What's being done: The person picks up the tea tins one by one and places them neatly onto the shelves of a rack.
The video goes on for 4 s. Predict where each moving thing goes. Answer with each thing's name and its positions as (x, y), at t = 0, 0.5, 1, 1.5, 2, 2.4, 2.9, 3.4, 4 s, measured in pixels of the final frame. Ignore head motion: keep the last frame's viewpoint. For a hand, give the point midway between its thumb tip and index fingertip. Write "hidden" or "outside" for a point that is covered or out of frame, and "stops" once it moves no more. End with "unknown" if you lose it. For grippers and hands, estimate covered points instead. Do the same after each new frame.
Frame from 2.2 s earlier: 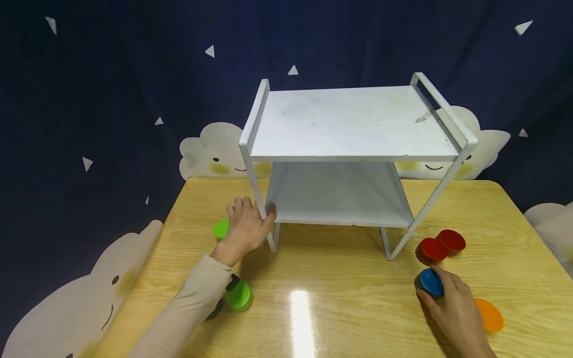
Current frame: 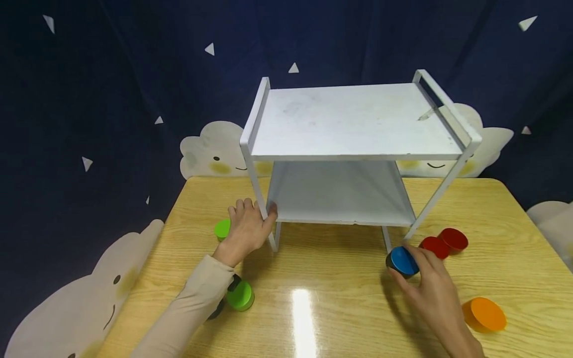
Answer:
blue round tea tin: (402, 262) (376, 251) (342, 230) (312, 204) (294, 202) (291, 203) stops
right hand: (399, 259) (373, 249) (337, 230) (306, 205) (289, 200) (287, 202) (286, 200) (303, 206) (338, 219)

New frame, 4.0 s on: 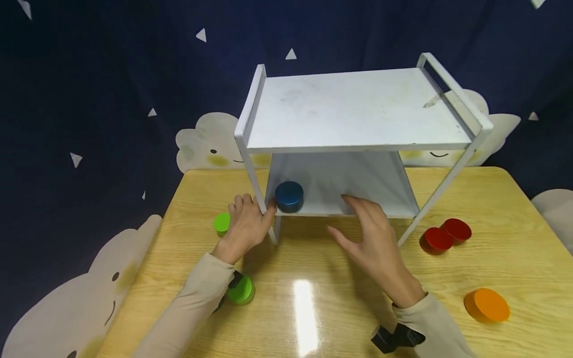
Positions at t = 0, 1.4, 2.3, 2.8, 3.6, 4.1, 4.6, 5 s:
orange round tea tin: (487, 305) (487, 305) (483, 305) (481, 305) (458, 278) (436, 262) (406, 247) (379, 234)
right hand: (339, 213) (468, 276) (482, 295) (478, 292) (455, 270) (433, 253) (401, 239) (373, 227)

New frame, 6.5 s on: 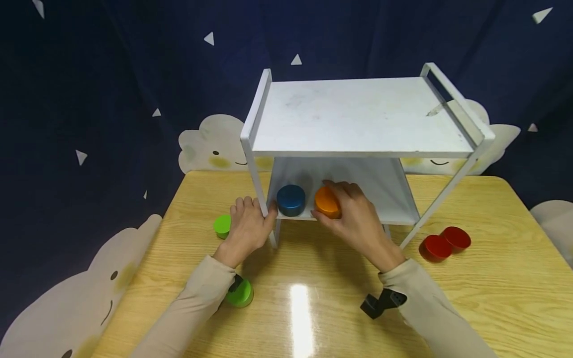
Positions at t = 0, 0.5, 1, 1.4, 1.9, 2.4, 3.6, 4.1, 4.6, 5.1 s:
right hand: (321, 199) (318, 198) (316, 198) (316, 197) (314, 197) (327, 202) (345, 212) (377, 230) (414, 264) (445, 258)

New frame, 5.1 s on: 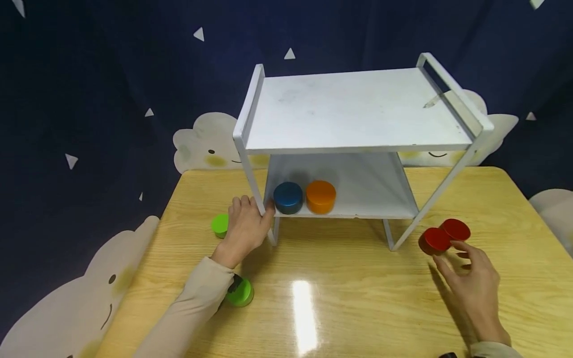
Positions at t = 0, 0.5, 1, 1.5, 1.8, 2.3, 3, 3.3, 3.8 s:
right hand: (444, 251) (442, 249) (441, 248) (439, 244) (438, 243) (438, 243) (434, 242) stops

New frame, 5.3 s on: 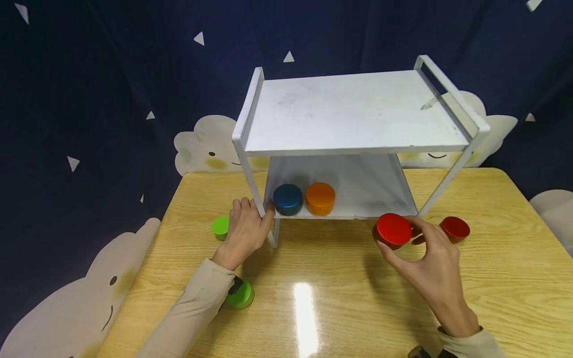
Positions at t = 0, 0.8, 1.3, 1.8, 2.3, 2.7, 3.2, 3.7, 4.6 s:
red round tea tin: (392, 231) (359, 204) (353, 200) stops
right hand: (396, 232) (362, 206) (355, 201) (355, 200) (364, 203) (387, 216) (406, 234) (431, 235) (454, 230)

